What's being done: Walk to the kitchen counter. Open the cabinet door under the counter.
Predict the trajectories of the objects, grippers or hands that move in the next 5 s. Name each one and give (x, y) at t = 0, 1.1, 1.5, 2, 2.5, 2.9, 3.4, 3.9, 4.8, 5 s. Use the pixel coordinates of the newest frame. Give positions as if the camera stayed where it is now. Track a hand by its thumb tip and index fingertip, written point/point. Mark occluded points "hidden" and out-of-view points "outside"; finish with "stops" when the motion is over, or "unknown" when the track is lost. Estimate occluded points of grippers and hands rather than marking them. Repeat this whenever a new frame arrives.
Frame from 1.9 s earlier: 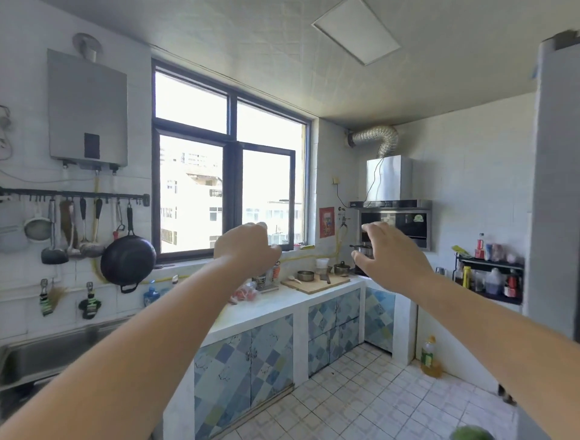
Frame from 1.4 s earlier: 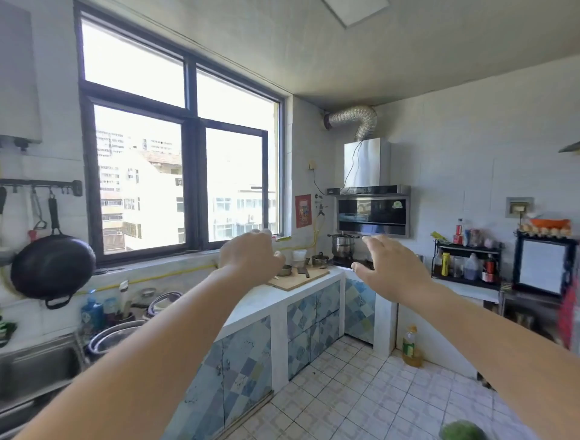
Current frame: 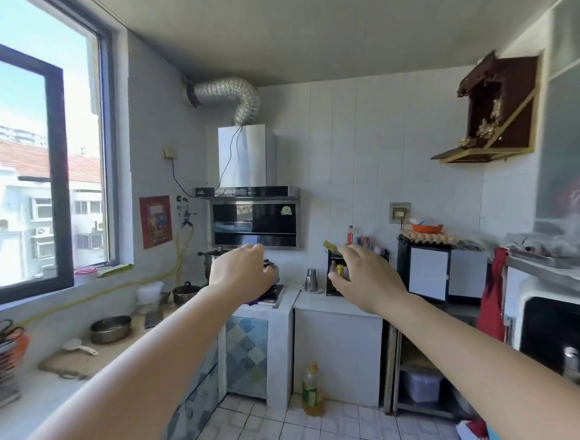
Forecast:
blue patterned cabinet door: (152, 404) (152, 404) (152, 404) (152, 404) (152, 404) (152, 404) (152, 404) (152, 404) (147, 418) (147, 418)
blue patterned cabinet door: (208, 363) (208, 363) (208, 363) (208, 363) (208, 363) (208, 363) (208, 363) (208, 363) (203, 350) (203, 349)
left hand: (268, 260)/(259, 251) (283, 237)/(277, 232) (267, 236)/(261, 232) (232, 241)/(225, 238) (207, 250)/(199, 249) (202, 269)/(192, 273) (200, 320)/(192, 327) (188, 359)/(178, 366) (180, 374)/(174, 380) (183, 375)/(176, 381)
right hand: (332, 268)/(338, 247) (312, 238)/(314, 232) (290, 237)/(292, 231) (254, 236)/(253, 231) (227, 244)/(222, 238) (217, 264)/(211, 259) (213, 310)/(207, 310) (201, 350)/(198, 350) (185, 367)/(184, 371) (186, 366)/(186, 371)

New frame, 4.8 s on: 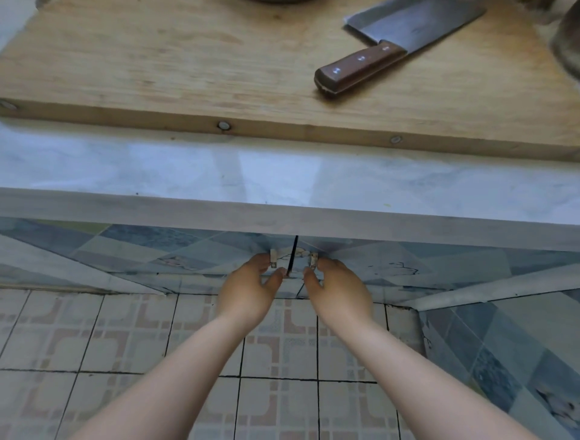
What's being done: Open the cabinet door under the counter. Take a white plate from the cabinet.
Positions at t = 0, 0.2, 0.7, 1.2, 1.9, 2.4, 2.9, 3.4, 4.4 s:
blue patterned cabinet door: (168, 254) (162, 257) (151, 291) (111, 355) (19, 423) (14, 400) stops
blue patterned cabinet door: (421, 268) (424, 267) (434, 289) (446, 325) (480, 368) (477, 361) (473, 358) stops
left hand: (281, 263)/(271, 253) (281, 273)/(269, 261) (275, 336)/(257, 315) (224, 421)/(225, 410) outside outside outside outside/(51, 418) (193, 270)/(173, 255)
right hand: (309, 262)/(312, 260) (313, 266)/(314, 267) (326, 337)/(328, 345) (362, 423)/(361, 428) outside outside outside outside/(296, 391) (251, 271)/(274, 244)

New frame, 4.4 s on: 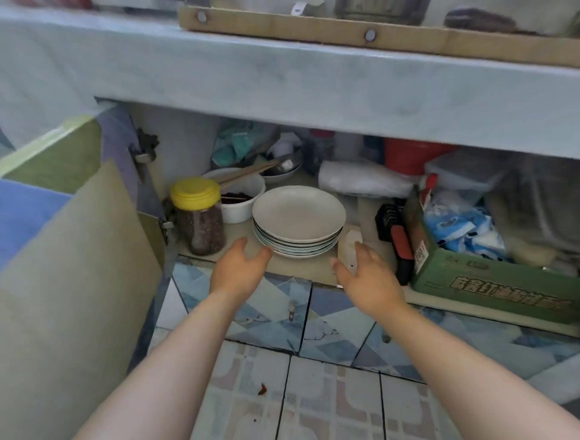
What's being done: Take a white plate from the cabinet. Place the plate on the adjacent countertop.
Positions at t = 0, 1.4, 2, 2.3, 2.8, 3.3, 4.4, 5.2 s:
white plate: (299, 213) (299, 211) (308, 221) (315, 229) (318, 237) (503, 108) hidden hidden
left hand: (269, 243)/(244, 236) (269, 222)/(267, 203) (274, 236)/(272, 213) (281, 252)/(277, 225) (266, 267)/(264, 234) unknown
right hand: (333, 257)/(355, 239) (331, 227)/(332, 210) (346, 242)/(350, 216) (355, 255)/(357, 225) (376, 276)/(377, 233) unknown

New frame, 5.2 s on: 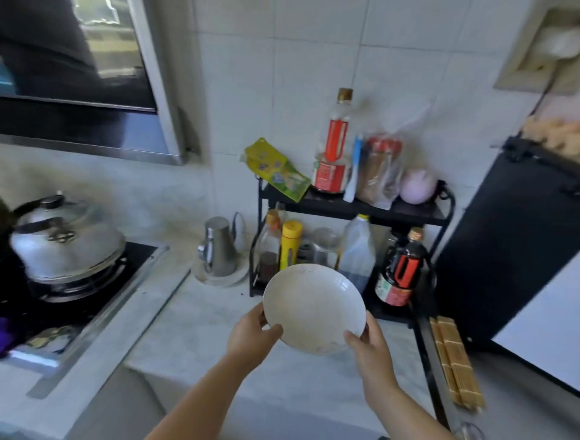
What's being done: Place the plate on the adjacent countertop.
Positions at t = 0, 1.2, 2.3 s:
white plate: (314, 308) (316, 339) (315, 342)
left hand: (278, 329)/(280, 305) (290, 347)/(286, 324) (291, 353)/(275, 331)
right hand: (344, 332)/(353, 303) (335, 366)/(350, 347) (329, 369)/(350, 350)

